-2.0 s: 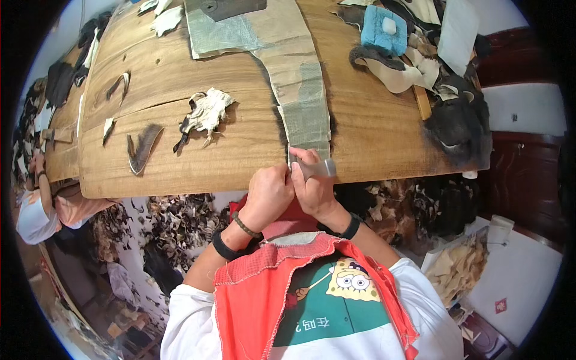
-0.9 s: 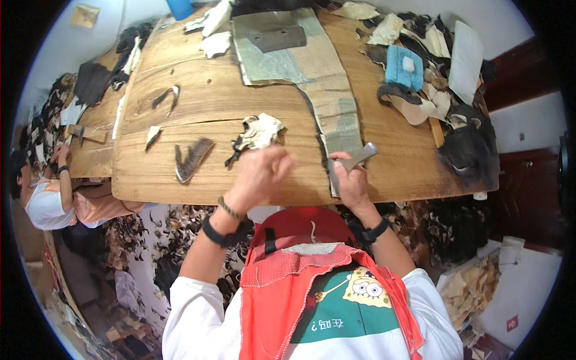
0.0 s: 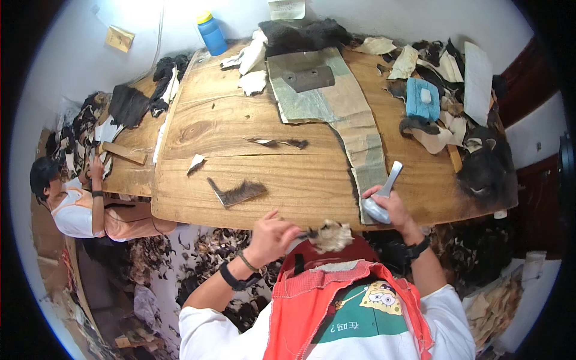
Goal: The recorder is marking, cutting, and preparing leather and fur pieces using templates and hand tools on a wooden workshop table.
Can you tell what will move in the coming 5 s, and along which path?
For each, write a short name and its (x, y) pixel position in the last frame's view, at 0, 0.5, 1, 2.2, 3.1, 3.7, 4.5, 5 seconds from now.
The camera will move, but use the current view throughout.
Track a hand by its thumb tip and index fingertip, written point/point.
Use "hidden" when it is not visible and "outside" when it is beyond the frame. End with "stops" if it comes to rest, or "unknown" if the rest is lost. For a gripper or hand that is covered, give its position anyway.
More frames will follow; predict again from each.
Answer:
metal fur-cutting knife: (382, 198) (416, 168) (430, 168) stops
taped paper template: (335, 106) (335, 106) (342, 117) (280, 156) (285, 153) (284, 80) (345, 83) (345, 83)
dark metal weight with two holes: (310, 78) (310, 78) (310, 78) (310, 78) (341, 89) hidden hidden hidden
pattern-shaped fur panel: hidden hidden hidden hidden hidden (282, 139) (276, 150) (280, 144)
small triangular hide offcut: (196, 163) (259, 179) stops
left hand: (299, 233)/(294, 229) (267, 160)/(259, 154) (331, 173)/(327, 168) (193, 198)/(187, 193) (238, 206)/(247, 182) (205, 82)/(208, 79) (204, 204)/(197, 183) (178, 204)/(187, 182)
right hand: (375, 195)/(367, 193) (414, 175)/(419, 171) (378, 166)/(383, 171) (346, 127)/(351, 115) (352, 112)/(342, 92) (347, 58)/(336, 56) (357, 159)/(363, 143) (336, 129)/(329, 142)

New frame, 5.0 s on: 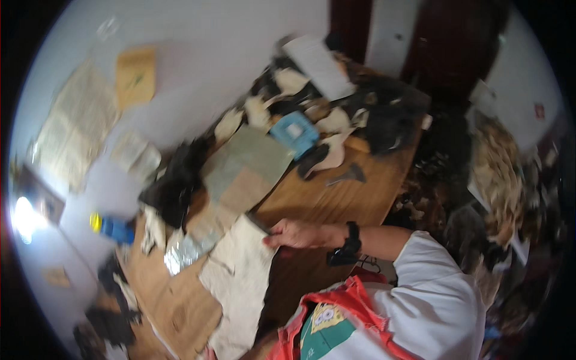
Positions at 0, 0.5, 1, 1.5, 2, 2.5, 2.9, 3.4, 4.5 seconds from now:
metal fur-cutting knife: (348, 175) (348, 175) (348, 175) (348, 175) (348, 175) (348, 175) (336, 181) (346, 165) (346, 165)
pattern-shaped fur panel: (239, 279) (347, 202) (389, 80) (389, 93) stops
thin twisted fur strip: (257, 284) (257, 284) (257, 284) (257, 284) (257, 284) (246, 302) hidden hidden hidden
small dark fur pelt: (171, 193) (171, 193) (171, 193) (171, 193) (171, 193) (171, 193) (171, 193) (172, 188) (282, 224)
folded black fur piece: (389, 129) (389, 129) (389, 129) (391, 133) (380, 124) (390, 113) stops
left hand: outside/(210, 349) (193, 315)/(197, 300) (322, 86)/(335, 68) (334, 185)/(330, 173) (322, 230)/(317, 223) (270, 299)/(245, 301) (229, 313)/(224, 320) (168, 196)/(169, 206) (280, 259)/(248, 247)
right hand: (262, 242)/(267, 251) (407, 132)/(391, 136) (458, 55)/(452, 52) (407, 155)/(399, 125) (399, 118)/(386, 108) (383, 140)/(376, 127) (349, 177)/(341, 172) (306, 198)/(302, 193) (324, 237)/(313, 205)

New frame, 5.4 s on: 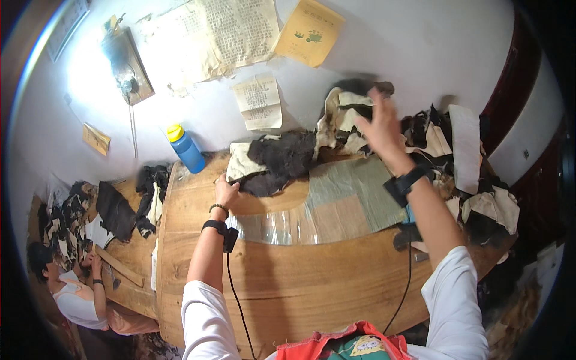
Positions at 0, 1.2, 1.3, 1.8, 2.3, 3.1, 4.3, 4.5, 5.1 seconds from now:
small dark fur pelt: (351, 110) (372, 144) stops
long dark pelt with cream underside: (275, 160) (301, 300) (297, 304) (318, 318) (326, 301) (339, 292) (329, 276) (332, 279) (336, 288)
blue sponge pad with white block: (419, 197) (419, 197) (419, 197) (419, 197) (419, 197) (420, 185) (419, 180) stops
curved brown and cream fur scrap: (409, 238) (409, 238) (409, 238) (409, 238) (411, 231) (413, 221) (426, 217) stops
left hand: (242, 183)/(230, 173) (212, 314)/(223, 299) (199, 325)/(210, 310) (170, 326)/(176, 321) (189, 278)/(186, 268) (245, 295)/(235, 271) (253, 300)/(254, 284) (289, 346)/(301, 324) (239, 285)/(215, 273)
right hand: (358, 119)/(375, 101) (338, 266)/(330, 242) (375, 273)/(372, 255) (455, 269)/(452, 267) (425, 249)/(431, 232) (424, 217)/(416, 196) (441, 258)/(450, 246) (444, 258)/(450, 242) (401, 267)/(405, 241)

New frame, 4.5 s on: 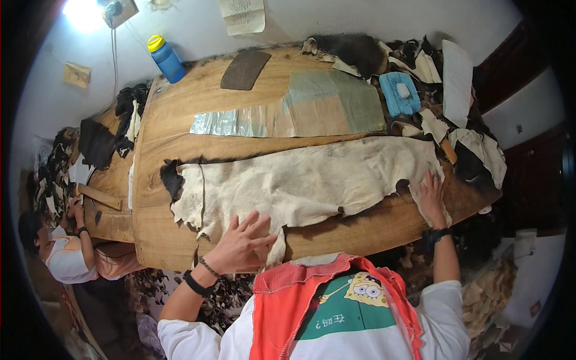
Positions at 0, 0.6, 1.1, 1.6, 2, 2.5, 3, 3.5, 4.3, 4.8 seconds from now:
long dark pelt with cream underside: (306, 184) (317, 203) (310, 210) (329, 187) (333, 189) (309, 206) (308, 192) (321, 190) (304, 188) (251, 216)
left hand: (262, 262)/(274, 234) (209, 194)/(186, 184) (219, 181)/(207, 160) (255, 143)/(233, 133) (250, 139)/(228, 128) (203, 165)/(200, 167) (197, 163)/(195, 174) (195, 175)/(186, 173) (213, 188)/(192, 163) (206, 149)/(192, 145)
right hand: (423, 184)/(431, 169) (379, 182)/(383, 155) (352, 213)/(348, 189) (297, 221)/(294, 210) (298, 233)/(297, 230) (363, 143)/(368, 140) (383, 139)/(388, 148) (386, 142)/(391, 138) (369, 166)/(376, 137) (368, 126)/(378, 107)

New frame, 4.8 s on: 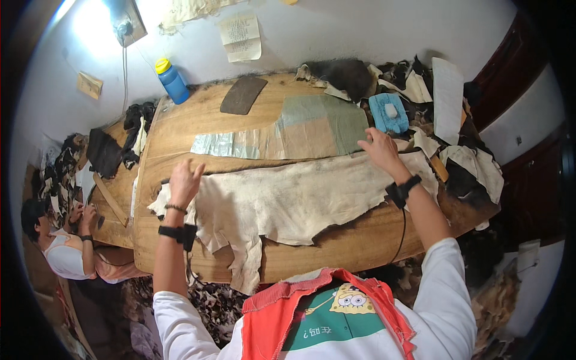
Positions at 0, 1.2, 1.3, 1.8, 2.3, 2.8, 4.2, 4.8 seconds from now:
taped paper template: (301, 132) (287, 191) (293, 195) (299, 190) (270, 208) (275, 206) (285, 204) (285, 204)
blue sponge pad with white block: (388, 113) (388, 113) (388, 113) (388, 113) (388, 113) (388, 113) (394, 100) (391, 117)
flat wooden stick: (439, 168) (439, 168) (439, 168) (439, 168) (439, 168) (439, 168) (439, 168) (434, 153)
curved brown and cream fur scrap: (402, 144) (402, 144) (402, 144) (402, 144) (402, 144) (402, 144) (411, 124) hidden
cream-backed hide scrap: (425, 142) (425, 142) (425, 142) (425, 142) (425, 142) (425, 142) (432, 143) (453, 126)
left hand: (206, 166)/(195, 161) (164, 186)/(186, 168) (169, 181)/(189, 171) (218, 163)/(216, 169) (184, 204)/(180, 213) (172, 205)/(171, 212) (253, 230)/(245, 196) (255, 230)/(246, 195)
right hand: (359, 148)/(370, 129) (375, 199)/(368, 198) (382, 196)/(374, 193) (368, 201)/(369, 189) (355, 207)/(354, 205) (343, 199)/(345, 202) (405, 142)/(408, 135) (418, 168)/(424, 163)

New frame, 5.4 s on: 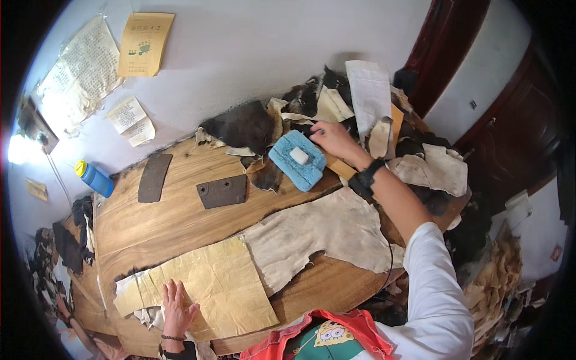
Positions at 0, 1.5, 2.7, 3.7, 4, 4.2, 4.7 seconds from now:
small dark fur pelt: (239, 128) (216, 276) (310, 246) (321, 241) (325, 237) (326, 234) (329, 233)
left hand: (198, 308)/(178, 284) (175, 314)/(165, 305) (248, 257)/(242, 257) (219, 242)/(213, 239) (208, 258)/(201, 251) (202, 260)/(196, 253) (201, 257)/(195, 258)
right hand: (313, 137)/(316, 129) (231, 248)/(242, 241) (360, 221)/(362, 219) (369, 211)/(374, 215) (371, 209)/(375, 212) stops

